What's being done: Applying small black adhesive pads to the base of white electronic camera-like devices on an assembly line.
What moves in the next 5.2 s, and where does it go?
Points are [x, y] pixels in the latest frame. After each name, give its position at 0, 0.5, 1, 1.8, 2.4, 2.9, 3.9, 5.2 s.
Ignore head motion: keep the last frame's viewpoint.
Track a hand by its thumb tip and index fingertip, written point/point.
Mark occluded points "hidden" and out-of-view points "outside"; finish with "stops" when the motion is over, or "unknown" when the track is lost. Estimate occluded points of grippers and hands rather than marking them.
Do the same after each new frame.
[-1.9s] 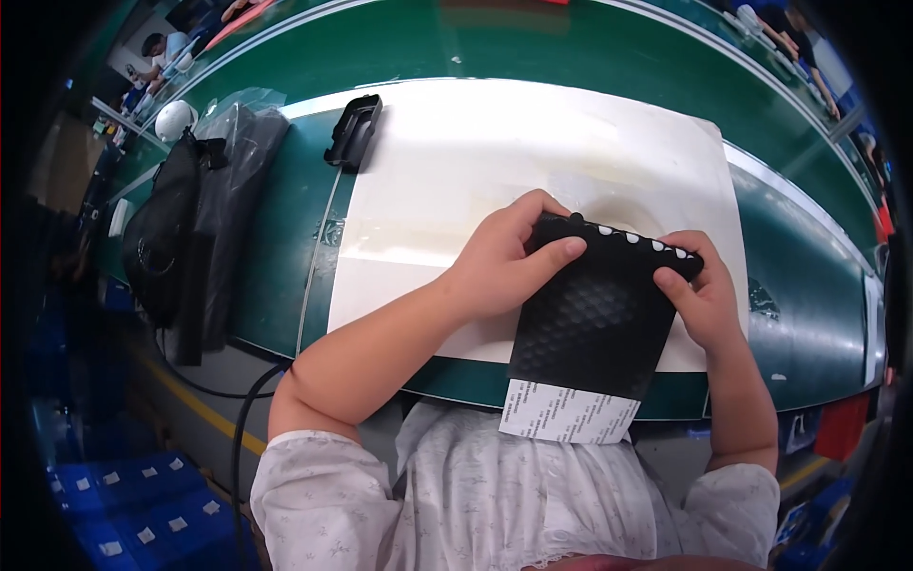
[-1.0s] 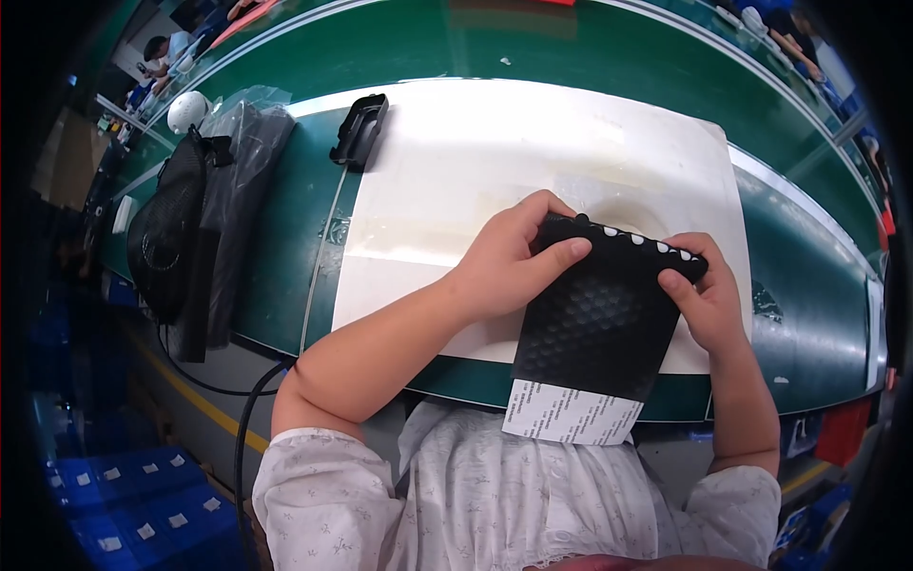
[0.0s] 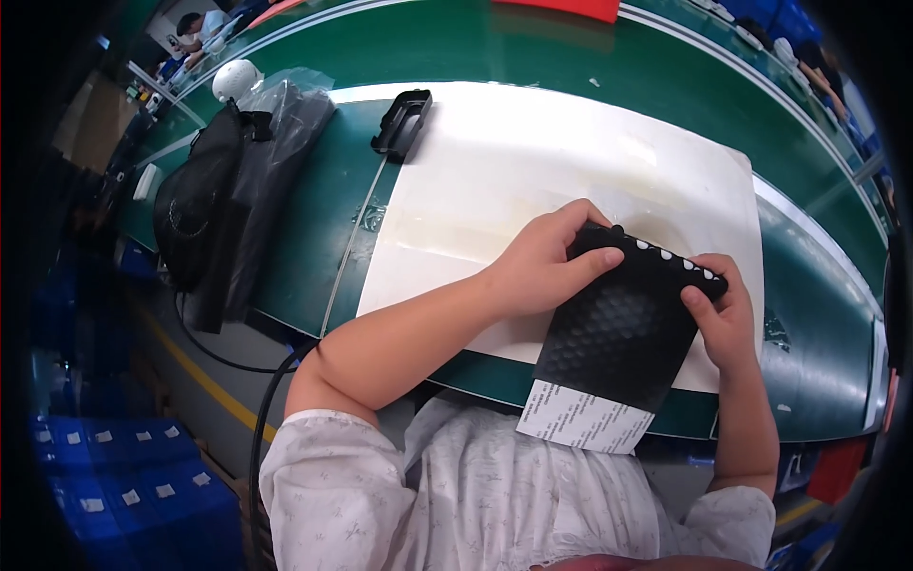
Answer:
right hand: [684, 292]/[689, 263] [685, 291]/[690, 263] [686, 292]/[691, 264] [699, 284]/[703, 255] [701, 285]/[703, 256] [699, 287]/[702, 256] [698, 286]/[702, 255] [676, 300]/[685, 269]

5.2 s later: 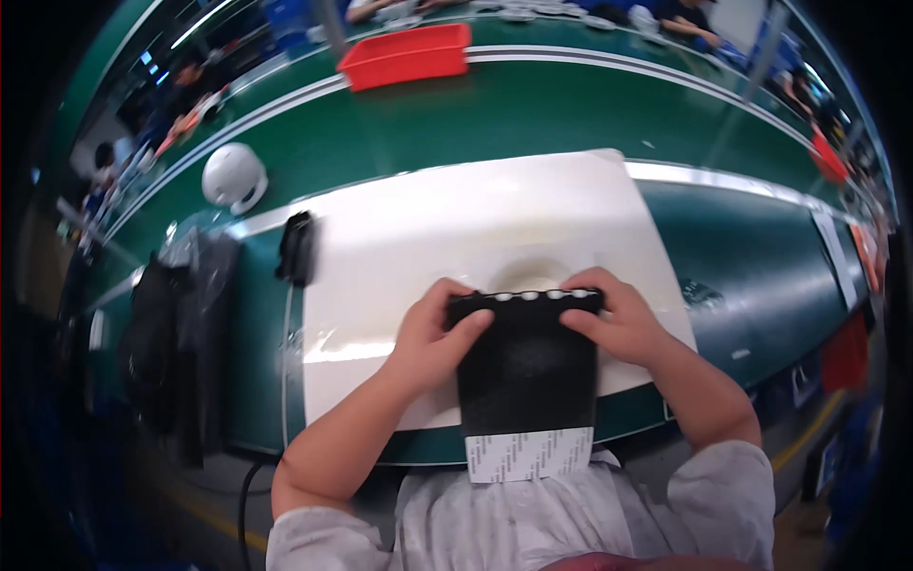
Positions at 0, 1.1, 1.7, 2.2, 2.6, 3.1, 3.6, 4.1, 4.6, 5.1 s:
black adhesive pad sheet: [526, 378] [515, 380] [519, 385] [519, 382] [519, 384] [520, 383] [520, 382] [508, 383] [475, 361] [485, 379]
white camera device: [234, 177] [234, 177] [234, 177] [234, 177] [234, 177] [234, 177] [234, 177] [234, 177] [426, 111] [475, 135]
left hand: [481, 316]/[468, 300] [459, 318]/[443, 300] [477, 318]/[465, 305] [475, 317]/[465, 303] [477, 318]/[467, 303] [477, 316]/[467, 303] [476, 317]/[467, 303] [474, 341]/[463, 321] [451, 308]/[450, 298] [447, 340]/[443, 323]
right hand: [561, 319]/[561, 288] [545, 324]/[543, 292] [561, 324]/[556, 292] [557, 323]/[554, 291] [560, 320]/[558, 291] [560, 321]/[557, 290] [559, 322]/[558, 290] [537, 182]/[522, 172] [374, 184]/[389, 153] [459, 137]/[470, 125]

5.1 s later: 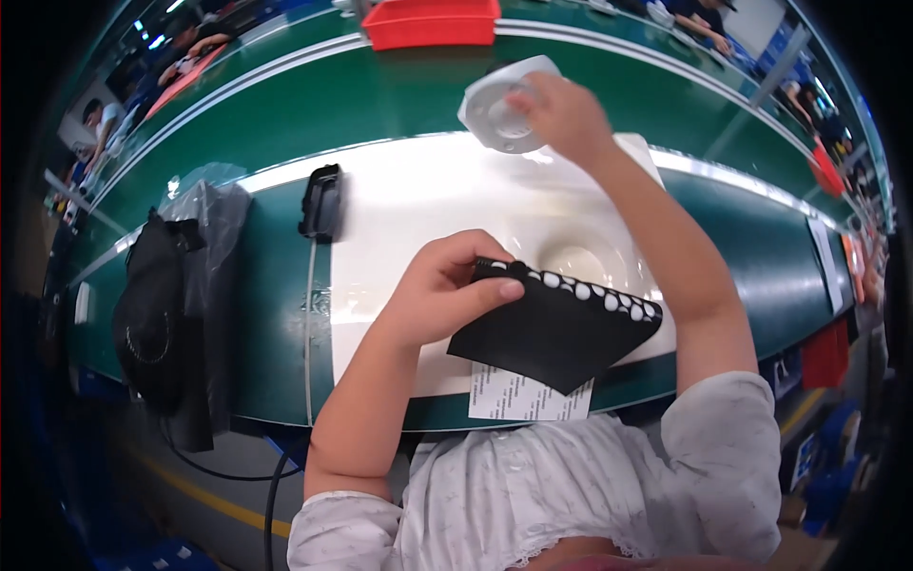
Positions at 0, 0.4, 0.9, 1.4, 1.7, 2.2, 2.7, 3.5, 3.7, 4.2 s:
black adhesive pad sheet: [552, 331] [606, 373] [595, 371] [600, 378] [590, 370] stops
white camera device: [511, 106] [612, 261] [601, 269] stops
small black round pad: hidden hidden hidden hidden hidden hidden hidden [626, 192] [617, 206] [593, 240]
small black round pad: hidden hidden hidden hidden hidden [676, 319] [720, 319] [639, 171] [625, 230] hidden
left hand: [517, 291]/[513, 275] [567, 394]/[583, 375] [553, 360]/[553, 342] [555, 377]/[560, 332] [540, 359]/[560, 343] [542, 360]/[544, 335] [544, 357]/[542, 339] [556, 363]/[573, 336] stops
right hand: [517, 104]/[525, 95] [629, 221]/[619, 212] [648, 370]/[673, 306] [643, 358]/[647, 336] [654, 353]/[672, 327] [646, 342]/[666, 326] [664, 342]/[706, 309] [658, 251]/[644, 191] [653, 283]/[633, 241] [617, 243]/[599, 191]

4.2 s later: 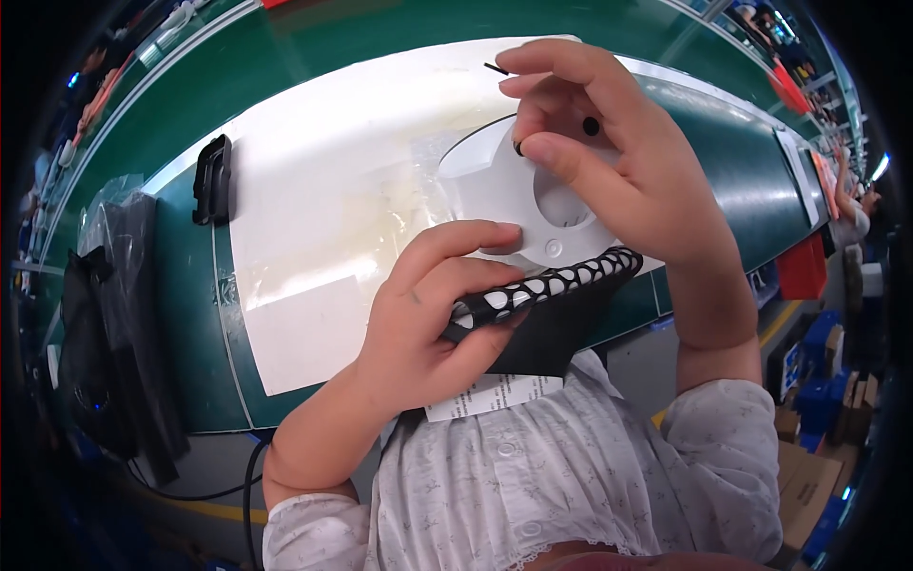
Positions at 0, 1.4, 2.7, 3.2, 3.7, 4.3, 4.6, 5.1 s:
black adhesive pad sheet: [539, 321] [526, 341] [546, 334] [529, 320] [496, 288] stops
white camera device: [535, 186] [535, 186] [535, 186] [508, 20] outside outside stops
small black round pad: [591, 126] [591, 126] [591, 126] outside hidden hidden hidden hidden
small black round pad: [519, 147] [521, 140] [521, 140] [472, 7] hidden hidden hidden hidden
small black round pad: [495, 67] [550, 247] [550, 247] [501, 55] hidden hidden hidden hidden
small black round pad: hidden hidden [607, 230] [546, 47] hidden hidden hidden hidden
left hand: [503, 312]/[516, 275] [499, 332]/[505, 314] [502, 336]/[502, 322] [492, 305]/[483, 291] [473, 257]/[465, 241] [454, 226]/[441, 206] [451, 223]/[439, 203] [480, 225]/[464, 204]
right hand: [551, 144]/[510, 74] [565, 347]/[578, 274] [640, 219]/[641, 154] [533, 7]/[534, 2] [497, 33]/[508, 29] [607, 216]/[574, 165] [556, 234]/[544, 181] [566, 221]/[560, 175]

